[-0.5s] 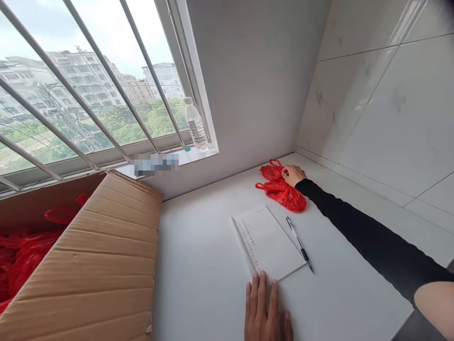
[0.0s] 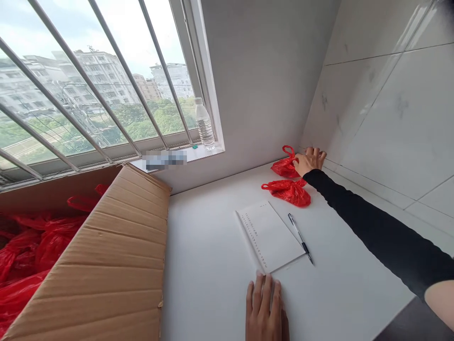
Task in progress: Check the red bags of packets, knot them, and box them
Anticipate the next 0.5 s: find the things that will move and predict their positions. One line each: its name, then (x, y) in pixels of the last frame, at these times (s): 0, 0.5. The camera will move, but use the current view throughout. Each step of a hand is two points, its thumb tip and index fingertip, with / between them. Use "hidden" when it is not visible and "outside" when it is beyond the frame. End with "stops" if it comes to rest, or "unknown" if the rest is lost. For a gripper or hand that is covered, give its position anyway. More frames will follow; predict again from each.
small red plastic bag of packets: (286, 168) (260, 221)
left hand: (269, 301)/(280, 283) (222, 301)/(219, 276)
right hand: (295, 160)/(296, 161) (281, 213)/(279, 210)

